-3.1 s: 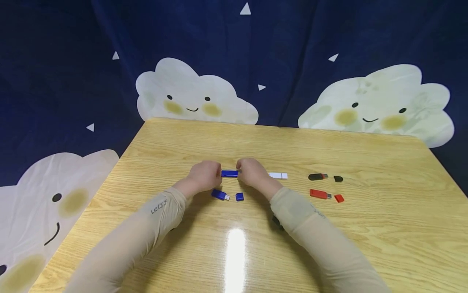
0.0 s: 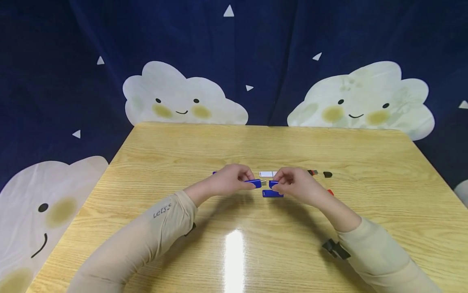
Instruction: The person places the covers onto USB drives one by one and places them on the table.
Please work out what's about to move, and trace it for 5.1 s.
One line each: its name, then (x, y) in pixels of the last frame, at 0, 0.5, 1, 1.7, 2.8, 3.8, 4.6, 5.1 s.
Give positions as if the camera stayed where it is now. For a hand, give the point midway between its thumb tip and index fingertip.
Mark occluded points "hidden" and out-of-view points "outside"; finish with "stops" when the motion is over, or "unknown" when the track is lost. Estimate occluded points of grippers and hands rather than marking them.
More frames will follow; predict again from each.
blue USB drive: (254, 184) (257, 186) (259, 188) (257, 188) (257, 188) (251, 187) (232, 188) (222, 190)
blue USB cap: (273, 184) (271, 186) (270, 188) (267, 188) (267, 188) (261, 187) (241, 188) (230, 190)
left hand: (256, 186) (258, 188) (261, 189) (259, 191) (259, 191) (247, 190) (228, 190) (218, 192)
right hand: (276, 186) (273, 186) (270, 189) (268, 190) (266, 189) (261, 188) (242, 190) (233, 191)

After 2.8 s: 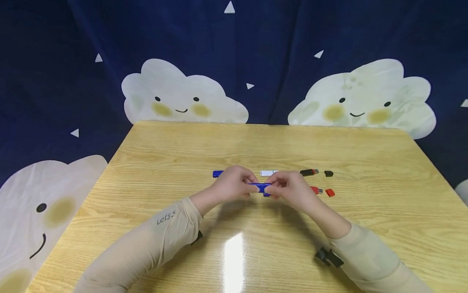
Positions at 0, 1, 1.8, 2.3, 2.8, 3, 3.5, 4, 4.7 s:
blue USB drive: (258, 187) (252, 186) (232, 187) (223, 189) (220, 191) stops
blue USB cap: (268, 187) (262, 186) (242, 187) (231, 189) (227, 191) stops
left hand: (260, 190) (248, 189) (228, 190) (218, 191) (215, 192) (215, 192) (215, 194) (217, 189) (287, 172)
right hand: (267, 189) (262, 187) (242, 189) (233, 191) (230, 196) (229, 195) (231, 194) (231, 192) (316, 190)

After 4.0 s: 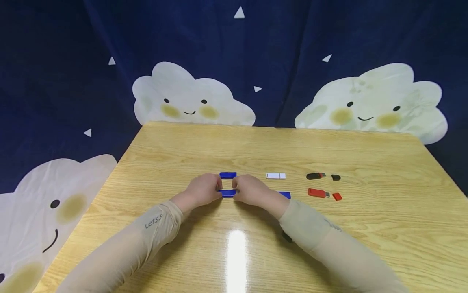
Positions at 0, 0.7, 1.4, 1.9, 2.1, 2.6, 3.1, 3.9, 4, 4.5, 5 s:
black USB drive: (315, 176) (315, 176) (318, 175) (309, 171) (304, 172) (289, 177) (283, 179) (278, 184) stops
black USB cap: (336, 177) (336, 177) (336, 177) (336, 177) (336, 177) hidden hidden (304, 183) (302, 185) (295, 186) (292, 186)
left hand: (223, 191) (293, 175) (311, 179) (309, 178) (303, 176) (289, 182) (283, 183) (277, 186) stops
right hand: (237, 193) (323, 194) (355, 218) (352, 193) (342, 179) (336, 178) (329, 176) (307, 183) (306, 183) (298, 185) (297, 187)

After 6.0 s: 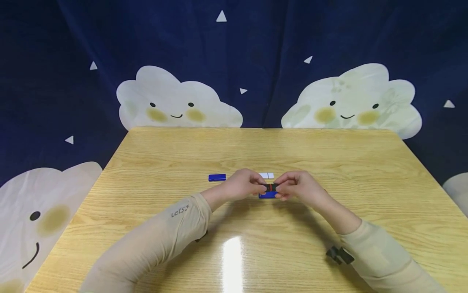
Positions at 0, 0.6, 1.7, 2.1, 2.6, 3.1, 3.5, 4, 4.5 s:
black USB drive: (268, 187) (267, 185) (300, 171) stops
black USB cap: (276, 187) (277, 185) (310, 170) stops
left hand: (268, 189) (267, 188) (295, 173) stops
right hand: (278, 187) (282, 184) (310, 172) stops

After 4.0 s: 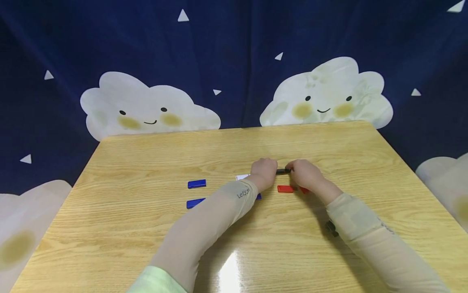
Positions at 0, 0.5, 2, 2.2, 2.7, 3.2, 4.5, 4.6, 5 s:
red USB drive: (287, 189) (287, 189) (280, 187) (275, 185) (264, 187) (261, 188) stops
red USB cap: (304, 190) (304, 190) (301, 189) (299, 189) (295, 186) (288, 185) (274, 187) stops
left hand: (273, 173) (276, 173) (277, 189) (272, 189) (261, 190) (259, 191) stops
right hand: (291, 170) (292, 168) (305, 190) (304, 188) (295, 188) (288, 187) (275, 187) stops

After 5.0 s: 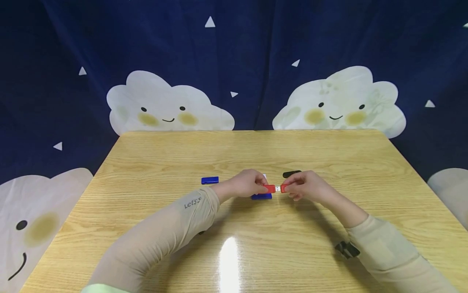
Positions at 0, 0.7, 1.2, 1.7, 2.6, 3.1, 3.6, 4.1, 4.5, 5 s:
red USB drive: (271, 189) (270, 190) (272, 191) (271, 192) (270, 194) (274, 190) (290, 192) (298, 190) stops
red USB cap: (284, 188) (282, 189) (280, 191) (279, 191) (278, 193) (284, 190) (299, 191) (307, 190) stops
left hand: (269, 191) (269, 193) (271, 194) (270, 195) (269, 196) (272, 194) (284, 196) (291, 192) stops
right hand: (285, 188) (283, 189) (280, 190) (279, 191) (277, 193) (287, 190) (299, 194) (307, 192) stops

